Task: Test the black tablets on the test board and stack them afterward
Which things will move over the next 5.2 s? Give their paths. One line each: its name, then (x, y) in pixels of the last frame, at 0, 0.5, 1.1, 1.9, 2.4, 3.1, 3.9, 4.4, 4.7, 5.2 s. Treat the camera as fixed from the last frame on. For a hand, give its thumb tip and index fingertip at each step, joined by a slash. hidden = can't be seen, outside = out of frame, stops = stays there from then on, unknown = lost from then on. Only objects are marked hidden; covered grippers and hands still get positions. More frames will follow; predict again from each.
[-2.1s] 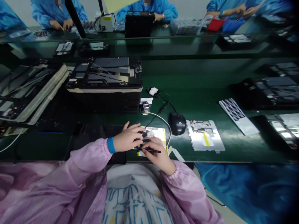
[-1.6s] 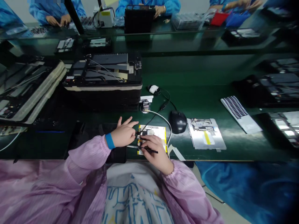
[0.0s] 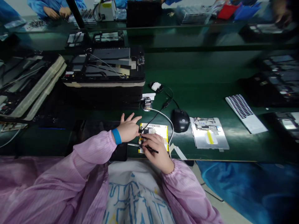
thin black pry tool: (146, 147) (146, 148) (146, 148) (146, 148) (146, 148) (149, 152) (136, 136) (138, 137) (138, 137) (110, 134)
left hand: (137, 134)/(135, 137) (137, 134)/(135, 137) (139, 133)/(137, 137) (137, 132)/(137, 137) (137, 132)/(137, 137) (139, 127)/(140, 131) (135, 137)/(134, 140) stops
right hand: (144, 147)/(142, 148) (145, 147)/(142, 147) (145, 147)/(143, 148) (145, 147)/(143, 148) (145, 147)/(142, 148) (142, 148)/(140, 146) (148, 143)/(147, 145) (147, 146)/(142, 142) stops

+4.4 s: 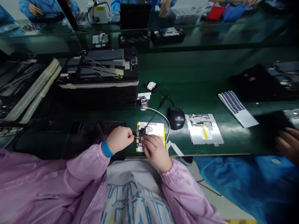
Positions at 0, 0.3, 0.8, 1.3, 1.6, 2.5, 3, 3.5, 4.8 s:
black tablet: (99, 139) (99, 139) (99, 139) (98, 143) (98, 142) (96, 145) (94, 147) (90, 148) (94, 148)
thin black pry tool: (135, 136) (135, 136) (107, 134) (74, 131) (71, 128) hidden hidden hidden hidden
left hand: (132, 136)/(132, 140) (132, 136)/(132, 140) (132, 136)/(132, 140) (85, 130)/(82, 124) (76, 133)/(71, 134) (70, 130)/(73, 132) (64, 132)/(76, 132) (61, 134)/(78, 134) (59, 134)/(78, 133)
right hand: (144, 145)/(139, 141) (143, 145)/(138, 139) (142, 144)/(139, 139) (141, 147)/(139, 139) (145, 137)/(145, 131) (127, 153)/(123, 143) (100, 162)/(95, 148) (91, 171)/(77, 163) (108, 161)/(105, 164)

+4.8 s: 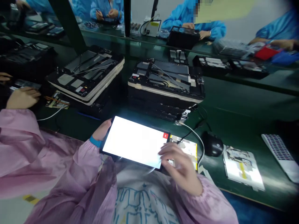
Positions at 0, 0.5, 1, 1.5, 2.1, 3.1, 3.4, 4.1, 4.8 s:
clear plastic film: (152, 167) (170, 177) (124, 178) (147, 175) (203, 137) (156, 170) (115, 189) hidden hidden
left hand: (113, 119)/(122, 123) (117, 124)/(120, 121) (117, 123)/(120, 118) (115, 120)/(120, 122) (113, 120)/(122, 121) (118, 124)/(121, 118) (117, 122)/(120, 117) (108, 120)/(120, 119) (105, 116)/(122, 117)
right hand: (162, 162)/(160, 164) (193, 160)/(193, 161) outside/(133, 185) (172, 185)/(159, 161) (246, 112)/(227, 112) (182, 165)/(173, 156) outside/(122, 195) (131, 160)/(125, 147) (165, 163)/(171, 143)

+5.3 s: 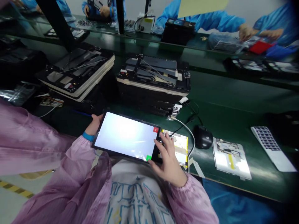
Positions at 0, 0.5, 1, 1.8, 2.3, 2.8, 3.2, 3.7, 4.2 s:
short black connector cable: (163, 148) (163, 148) (163, 148) (163, 142) (161, 143) (160, 145) (161, 145) (161, 146) (168, 142)
left hand: (94, 111)/(113, 114) (95, 113)/(113, 115) (101, 111)/(111, 114) (110, 106)/(119, 107) (111, 106)/(118, 105) unknown
right hand: (151, 157)/(153, 140) (133, 159)/(126, 151) (171, 133)/(167, 130) (166, 143)/(164, 141) (164, 143)/(163, 142) (162, 144)/(161, 143) (163, 145)/(161, 144) (161, 146)/(159, 145) (171, 140)/(171, 141)

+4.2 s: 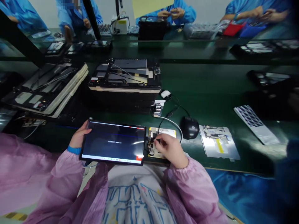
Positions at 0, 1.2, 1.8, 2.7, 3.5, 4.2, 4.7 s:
white USB cable: (176, 125) (178, 135) (180, 135) (177, 136) (175, 136) stops
left hand: (93, 127)/(93, 118) (92, 127)/(91, 117) (95, 127)/(94, 118) (89, 130)/(93, 122) (95, 132)/(96, 122) (98, 131)/(98, 121) (98, 129)/(98, 121)
right hand: (156, 140)/(155, 141) (152, 145)/(151, 146) (152, 146)/(151, 147) (148, 149)/(146, 147) (147, 148)/(147, 152) (150, 147)/(149, 149) (149, 148)/(147, 146)

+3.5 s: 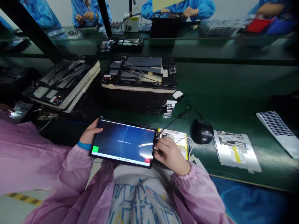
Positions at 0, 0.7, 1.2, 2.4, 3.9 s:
white USB cable: (188, 139) (189, 136) (188, 136) hidden (177, 136)
right hand: (156, 148)/(156, 152) (160, 148)/(159, 150) (159, 149)/(156, 146) (170, 125)/(168, 116) (127, 167)/(125, 156)

